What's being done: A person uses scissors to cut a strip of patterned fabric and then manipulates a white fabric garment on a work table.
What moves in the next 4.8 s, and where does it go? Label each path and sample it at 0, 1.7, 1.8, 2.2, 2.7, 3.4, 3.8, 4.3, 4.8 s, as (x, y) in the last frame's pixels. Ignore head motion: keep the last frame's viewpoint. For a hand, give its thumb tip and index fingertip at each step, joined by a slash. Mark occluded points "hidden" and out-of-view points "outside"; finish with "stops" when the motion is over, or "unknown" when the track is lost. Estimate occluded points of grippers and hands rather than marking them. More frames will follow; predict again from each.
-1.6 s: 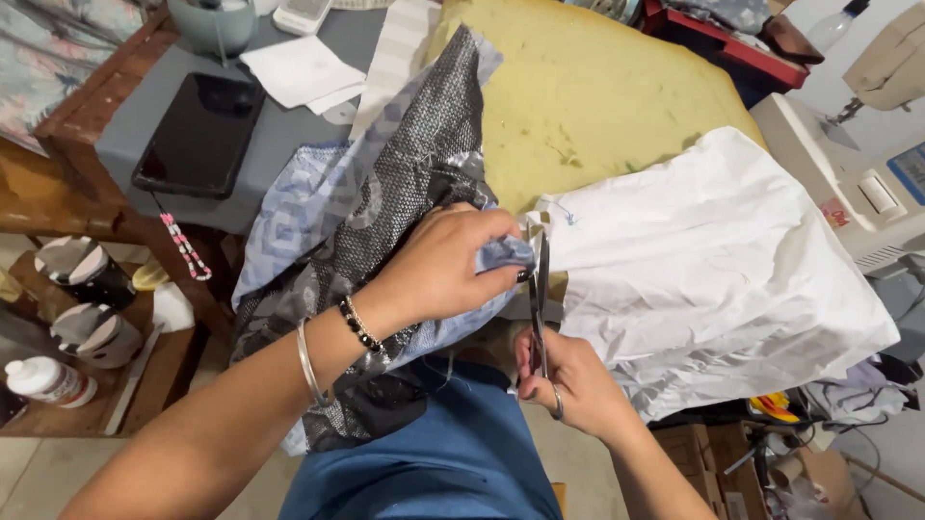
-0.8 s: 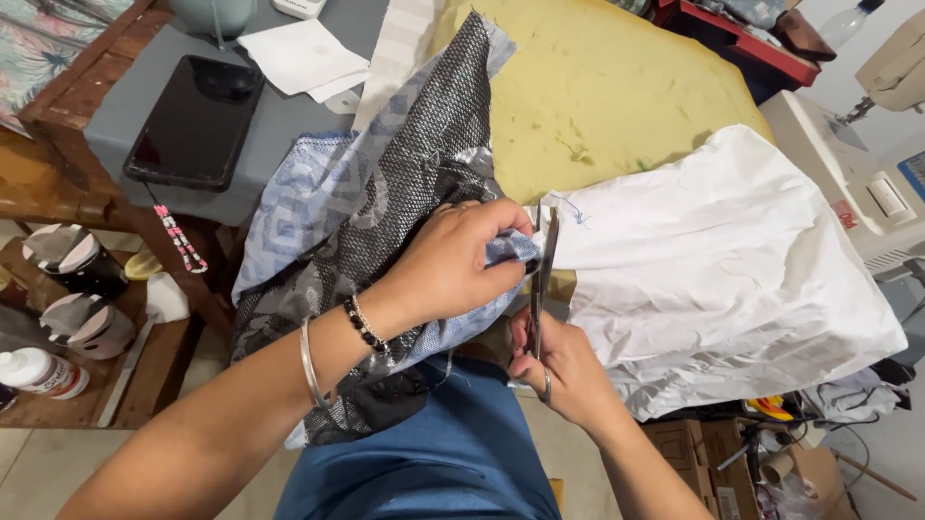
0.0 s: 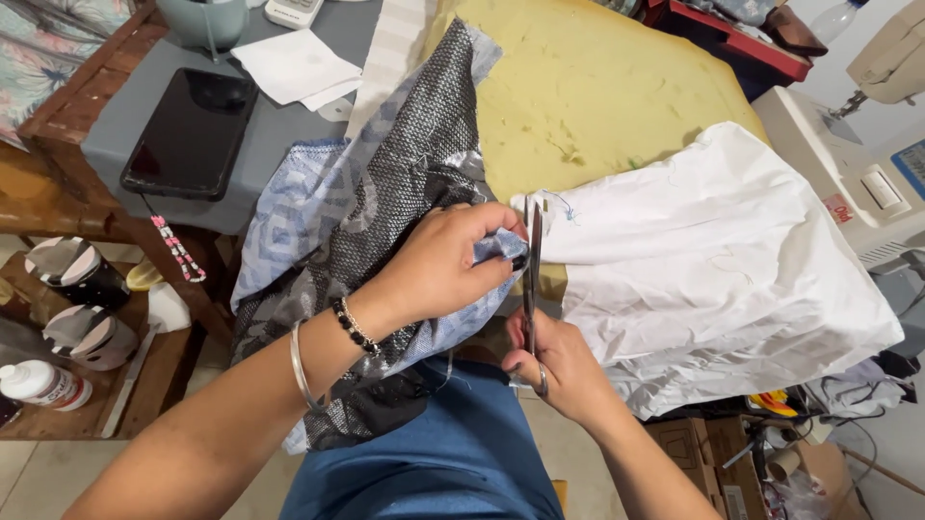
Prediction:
metal scissors: (532, 292) (507, 411) (491, 416) (464, 412) (430, 361) (260, 328) (301, 341) (463, 417) (896, 222)
blue and black patterned fabric: (376, 228) hidden outside outside (208, 513) (210, 493) (226, 480) (332, 386) (332, 386)
white fabric garment: (711, 272) (711, 272) (711, 272) (711, 272) (711, 272) (711, 272) (711, 272) (711, 272) (770, 310)
right hand: (498, 361)/(515, 348) (491, 476)/(494, 441) (481, 465)/(486, 437) (458, 453)/(464, 426) (429, 381)/(435, 374) (270, 357)/(276, 346) (312, 358)/(316, 340) (472, 459)/(477, 433) (835, 222)/(876, 223)

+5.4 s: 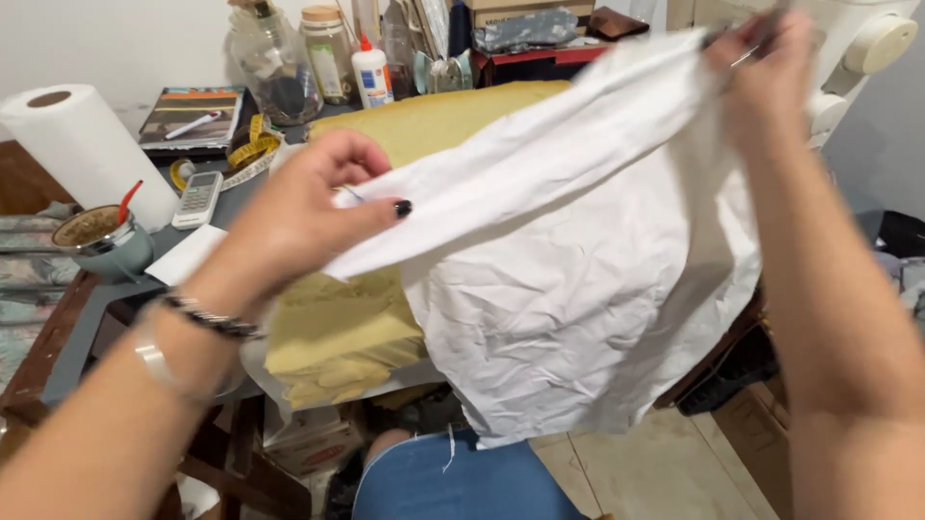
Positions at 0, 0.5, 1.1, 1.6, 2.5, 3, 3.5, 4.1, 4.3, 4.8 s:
metal scissors: (762, 36) outside (645, 77) (538, 105) hidden hidden (584, 14) (522, 56) (562, 61) (582, 125)
white fabric garment: (571, 246) (526, 224) (506, 267) (499, 288) (454, 166) (422, 185) (407, 194) (424, 241) (430, 252) (430, 252)
left hand: (395, 211)/(390, 183) (224, 151)/(245, 186) (331, 132)/(330, 103) (355, 215)/(381, 167) (211, 59)/(197, 25) unknown
right hand: (717, 56)/(739, 38) outside (634, 128)/(645, 121) (542, 150)/(556, 141) unknown

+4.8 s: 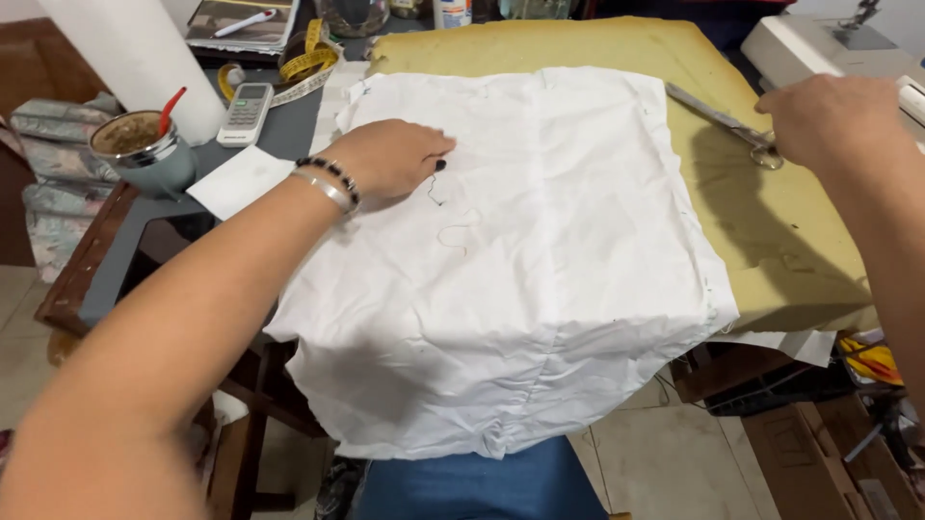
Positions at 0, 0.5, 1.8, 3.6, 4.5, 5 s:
white fabric garment: (506, 260) (506, 260) (506, 260) (531, 326) (533, 365) (513, 341)
left hand: (441, 155)/(448, 158) (430, 191)/(435, 188) (559, 508)/(594, 501) (726, 377)/(729, 348) (662, 313)/(669, 289) outside
right hand: (781, 128)/(757, 105) (484, 226)/(481, 214) (634, 440)/(657, 398) outside/(684, 489) outside/(793, 507) outside

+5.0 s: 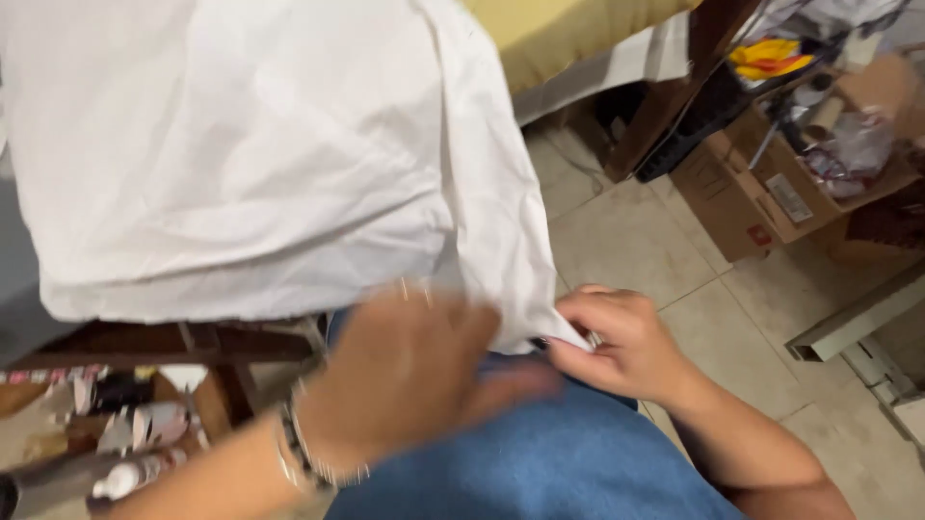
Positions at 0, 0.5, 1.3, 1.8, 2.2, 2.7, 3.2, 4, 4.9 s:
white fabric garment: (282, 166) (232, 217) (178, 244) (222, 234) (191, 216) (109, 163) (141, 137) (152, 143) (236, 202)
left hand: (550, 388)/(467, 346) (341, 357)/(334, 338) (299, 338)/(304, 365) (286, 316)/(313, 276) (296, 335)/(304, 350) (263, 317)/(284, 279) (173, 279)/(205, 264) (239, 302)/(258, 305) (411, 308)/(373, 324)
right hand: (548, 335)/(547, 326) (380, 279)/(346, 273) (296, 238)/(336, 250) (332, 274)/(363, 245) (243, 272)/(264, 215) (168, 118)/(161, 63) (160, 66)/(161, 12) outside outside

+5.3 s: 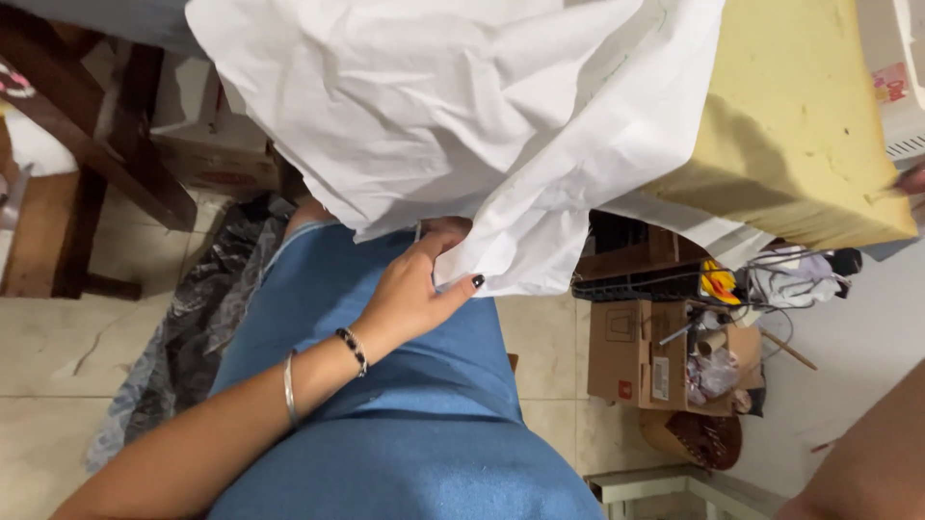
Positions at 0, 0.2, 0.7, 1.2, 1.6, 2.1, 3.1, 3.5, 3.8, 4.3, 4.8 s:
metal scissors: (808, 146) (774, 246) (781, 305) (789, 345) (662, 334) (571, 351) (569, 377) (687, 266) (741, 227) (698, 287) (736, 270)
white fabric garment: (462, 123) (480, 119) (492, 146) (508, 159) (464, 158) (436, 158) (500, 186) (546, 158) (556, 149) (575, 159) (562, 156)
left hand: (473, 276)/(457, 243) (460, 292)/(457, 258) (468, 362)/(482, 351) (352, 225)/(348, 211) (201, 232)/(215, 239) (299, 261)/(282, 255) (377, 252)/(387, 253) (441, 295)/(429, 221) (459, 291)/(422, 205) (365, 261)/(407, 264) (385, 292)/(391, 242)
right hand: (869, 227)/(859, 209) (704, 335)/(717, 267) (672, 307)/(718, 310) (723, 309)/(747, 327) (595, 322)/(622, 331) (506, 360)/(535, 353) (482, 415)/(528, 357) (560, 266)/(607, 274) (608, 237)/(651, 257) (576, 291)/(637, 289) (610, 313)/(643, 284)

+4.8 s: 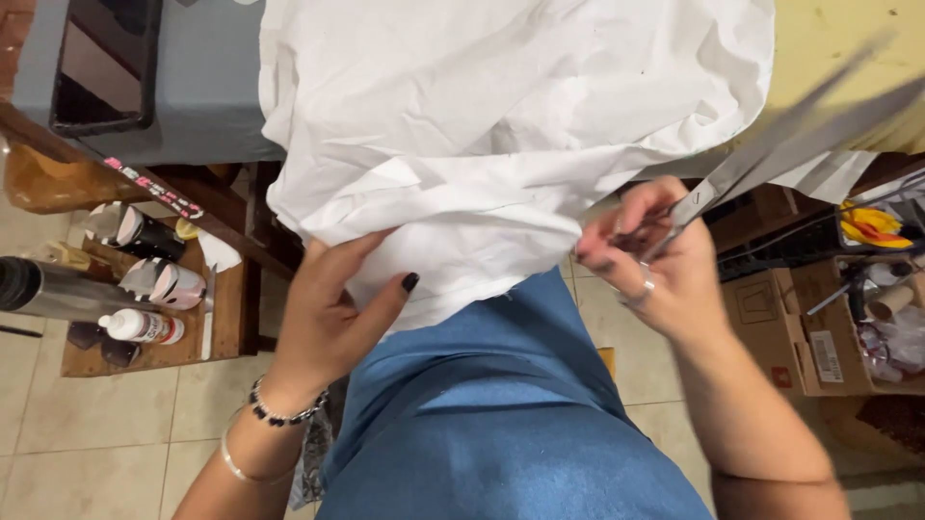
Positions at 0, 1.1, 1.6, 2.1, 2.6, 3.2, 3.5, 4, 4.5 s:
metal scissors: (715, 188) (590, 284) (582, 281) (586, 292) (594, 291) (559, 299) (557, 296) (551, 301) (545, 311)
white fabric garment: (499, 137) (435, 184) (415, 184) (423, 186) (419, 187) (418, 177) (412, 177) (415, 176) (407, 176)
left hand: (395, 282)/(381, 241) (351, 331)/(346, 240) (343, 335)/(346, 248) (343, 339)/(349, 254) (338, 334)/(334, 249) (338, 346)/(338, 257) (332, 343)/(332, 258) (329, 348)/(329, 260) (326, 355)/(326, 267)
right hand: (587, 258)/(623, 225) (596, 324)/(624, 268) (605, 322)/(619, 260) (606, 339)/(606, 273) (617, 332)/(628, 267) (585, 342)/(605, 276) (578, 339)/(604, 276) (575, 349)/(591, 278) (574, 357)/(585, 287)

